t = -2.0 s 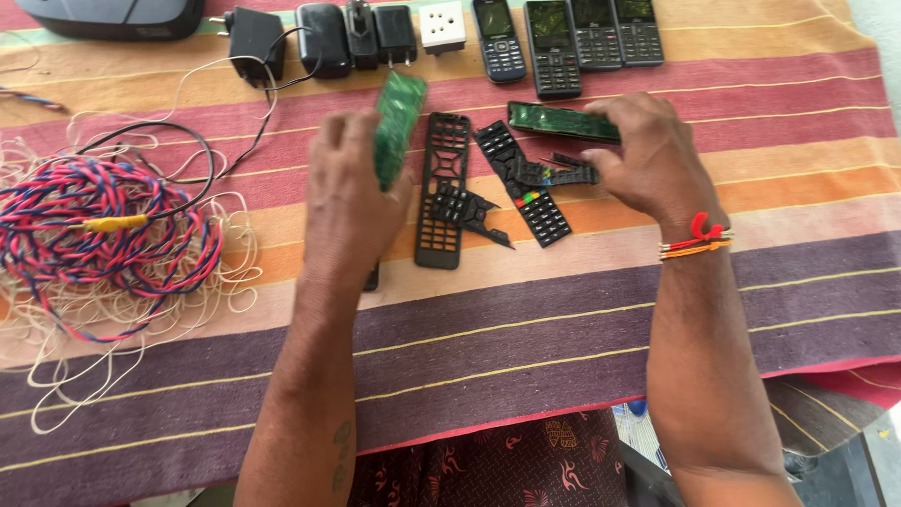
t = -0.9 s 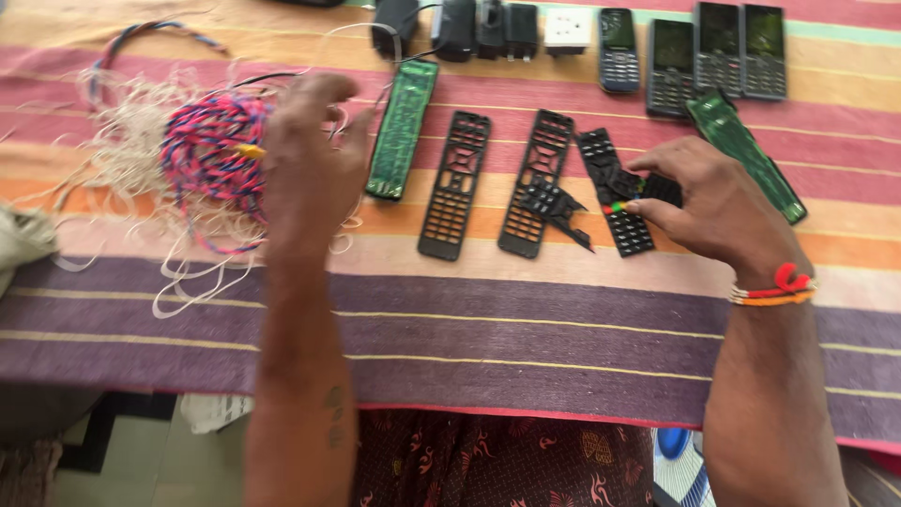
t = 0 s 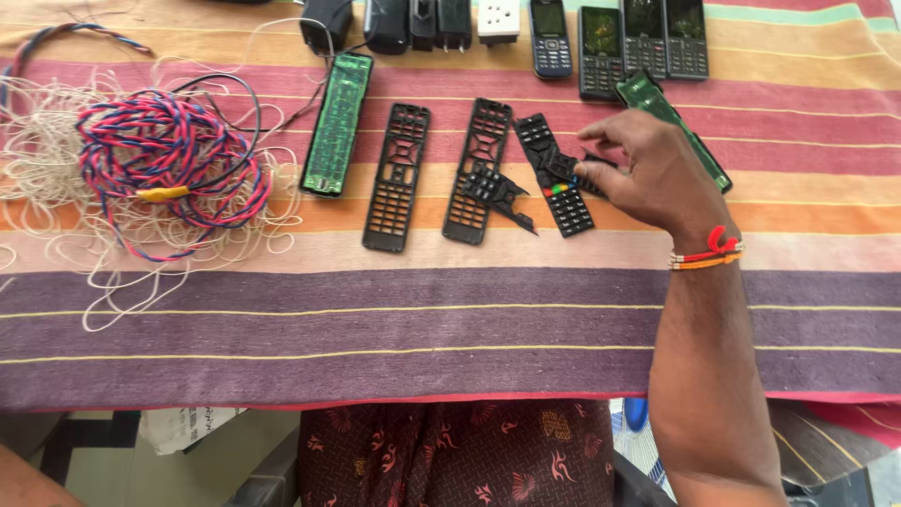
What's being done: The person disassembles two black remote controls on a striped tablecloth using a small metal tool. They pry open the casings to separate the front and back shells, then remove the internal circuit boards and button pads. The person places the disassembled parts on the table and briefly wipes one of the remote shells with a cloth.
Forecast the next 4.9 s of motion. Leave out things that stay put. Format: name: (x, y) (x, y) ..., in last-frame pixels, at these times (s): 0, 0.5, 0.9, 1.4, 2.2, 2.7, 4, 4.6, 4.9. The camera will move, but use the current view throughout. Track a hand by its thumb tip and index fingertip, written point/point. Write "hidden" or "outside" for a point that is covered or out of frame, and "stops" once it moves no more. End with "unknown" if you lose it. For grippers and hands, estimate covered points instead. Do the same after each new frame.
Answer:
off-white cloth: (198, 203) (481, 147) (581, 128) (562, 196) (535, 217) (539, 202) (585, 299) (559, 262) (580, 226)
left hand: (63, 282)/(48, 259) (436, 155)/(450, 139) (539, 163)/(554, 139) (524, 169)/(536, 150) (542, 229)/(540, 181) (527, 181)/(525, 139) (545, 276)/(564, 232) (516, 180)/(513, 180) (540, 200)/(539, 192)
right hand: (580, 167)/(586, 134) (565, 170)/(564, 139) (558, 154)/(592, 105) (567, 213)/(550, 191) (584, 254)/(565, 210) (581, 207)/(577, 173) (564, 218)/(561, 219) (563, 268)/(551, 250) (583, 176)/(563, 166)

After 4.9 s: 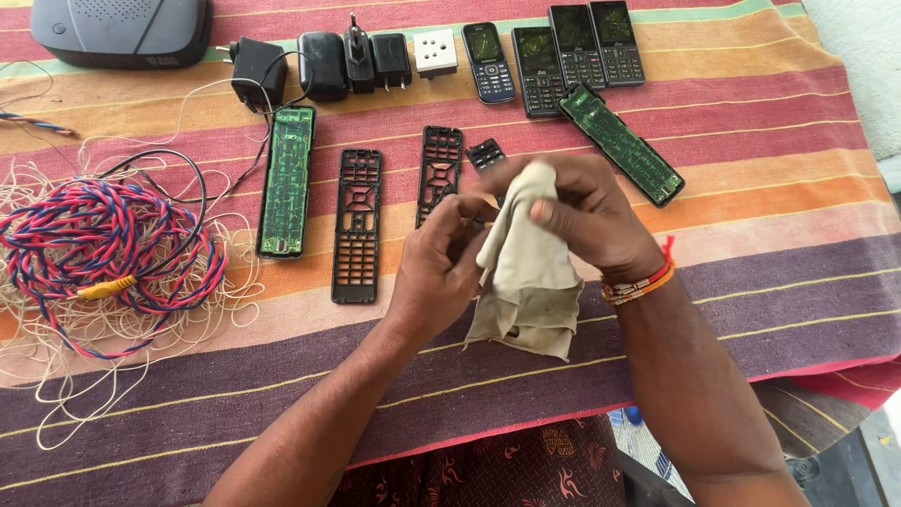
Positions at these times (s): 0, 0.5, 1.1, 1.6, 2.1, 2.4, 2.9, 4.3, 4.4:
black remote back shell: (622, 146) (622, 146) (605, 150) (459, 182) (443, 183) (441, 186) (426, 172) (452, 215) (453, 218)
green circuit board: (622, 144) (622, 144) (605, 147) (462, 179) (440, 182) (437, 183) (538, 148) (561, 131) (558, 124)
off-white cloth: (528, 268) (655, 226) (651, 233) (573, 237) (544, 225) (557, 224) (594, 216) (489, 168) (495, 166)
left hand: (491, 235)/(489, 228) (517, 287)/(535, 248) (516, 275)/(522, 243) (474, 215)/(468, 158) (458, 228)/(450, 155) (462, 230)/(449, 162) (437, 206)/(434, 144) (433, 190)/(467, 177) (436, 193)/(466, 176)
right hand: (522, 218)/(504, 207) (654, 153)/(673, 129) (620, 194)/(660, 160) (498, 241)/(514, 194) (471, 221)/(488, 175) (458, 225)/(473, 178) (559, 166)/(575, 150) (501, 200)/(481, 172) (504, 189)/(486, 165)

